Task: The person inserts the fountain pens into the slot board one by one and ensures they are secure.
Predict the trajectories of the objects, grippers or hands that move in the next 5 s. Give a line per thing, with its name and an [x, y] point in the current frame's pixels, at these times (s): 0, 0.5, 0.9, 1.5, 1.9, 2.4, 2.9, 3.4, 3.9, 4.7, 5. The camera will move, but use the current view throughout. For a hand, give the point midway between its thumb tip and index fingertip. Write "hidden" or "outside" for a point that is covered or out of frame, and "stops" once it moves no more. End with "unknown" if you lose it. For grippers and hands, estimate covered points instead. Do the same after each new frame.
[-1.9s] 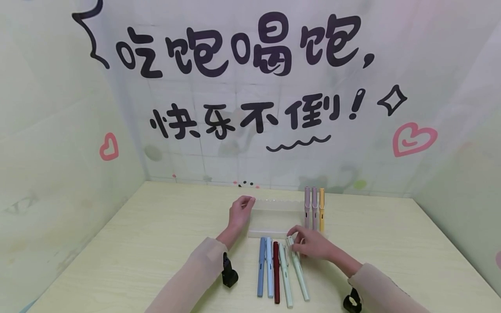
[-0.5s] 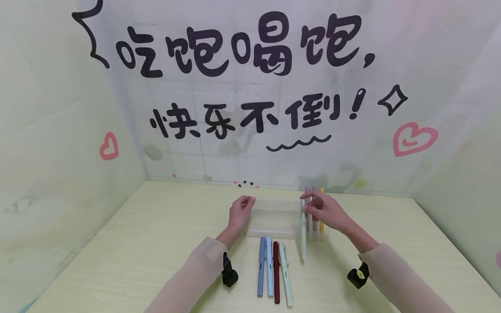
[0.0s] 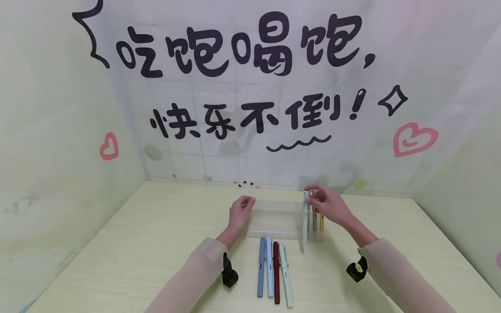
mint green fountain pen: [305, 223] [305, 209] [304, 208] [301, 209] [302, 211] [301, 210] stops
right hand: [297, 195] [301, 186] [300, 187] [296, 191] [294, 193] [294, 194] [294, 194] [293, 193] [293, 194] [283, 229] [276, 244]

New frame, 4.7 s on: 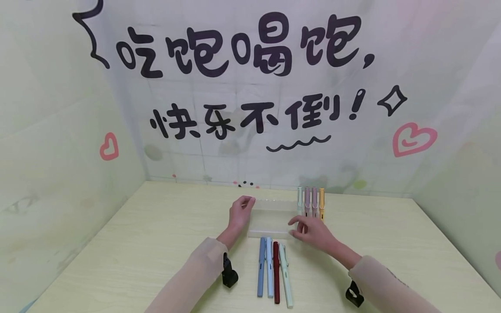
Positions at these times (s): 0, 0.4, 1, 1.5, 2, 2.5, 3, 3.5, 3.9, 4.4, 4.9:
mint green fountain pen: [286, 276] [286, 276] [295, 276] [299, 274] [301, 273] [298, 261] [297, 244] [299, 231] [298, 222] [298, 213] [296, 209]
right hand: [283, 228] [276, 244] [277, 249] [276, 251] [276, 247] [277, 233] [281, 216] [285, 203] [287, 195] [289, 186] [290, 185]

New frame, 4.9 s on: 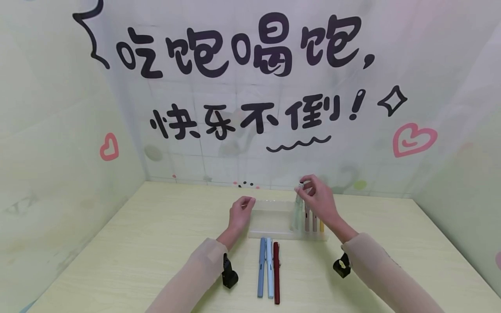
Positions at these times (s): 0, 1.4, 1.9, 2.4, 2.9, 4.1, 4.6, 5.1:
right hand: [290, 186] [286, 193] [287, 193] [286, 193] [286, 193] [278, 223] [273, 241] [269, 246]

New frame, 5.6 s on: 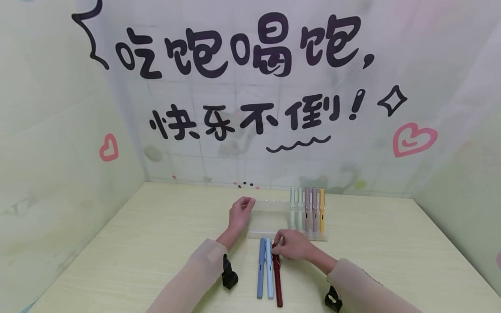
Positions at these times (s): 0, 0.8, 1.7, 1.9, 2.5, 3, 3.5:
dark red fountain pen: [277, 275] [286, 276] [287, 264] [288, 259] [288, 245] [291, 229] [290, 214]
right hand: [267, 248] [268, 249] [270, 235] [271, 230] [276, 216] [280, 202] [282, 190]

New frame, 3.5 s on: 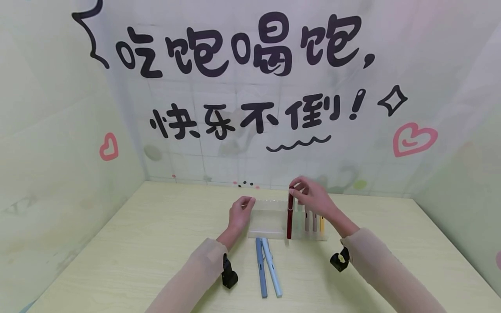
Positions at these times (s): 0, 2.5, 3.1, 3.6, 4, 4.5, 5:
right hand: [282, 189] [278, 192] [278, 191] [280, 190] [281, 197] [272, 224] [263, 240]

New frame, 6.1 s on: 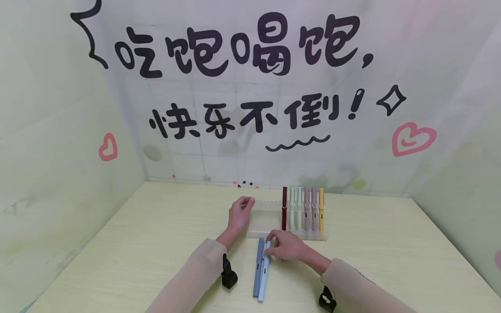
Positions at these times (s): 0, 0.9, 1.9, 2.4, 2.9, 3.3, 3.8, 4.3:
light blue fountain pen: [265, 271] [280, 274] [279, 256] [280, 228] [279, 209] stops
right hand: [259, 247] [263, 243] [265, 226] [270, 202] [272, 186] [271, 187] [269, 191] [270, 192]

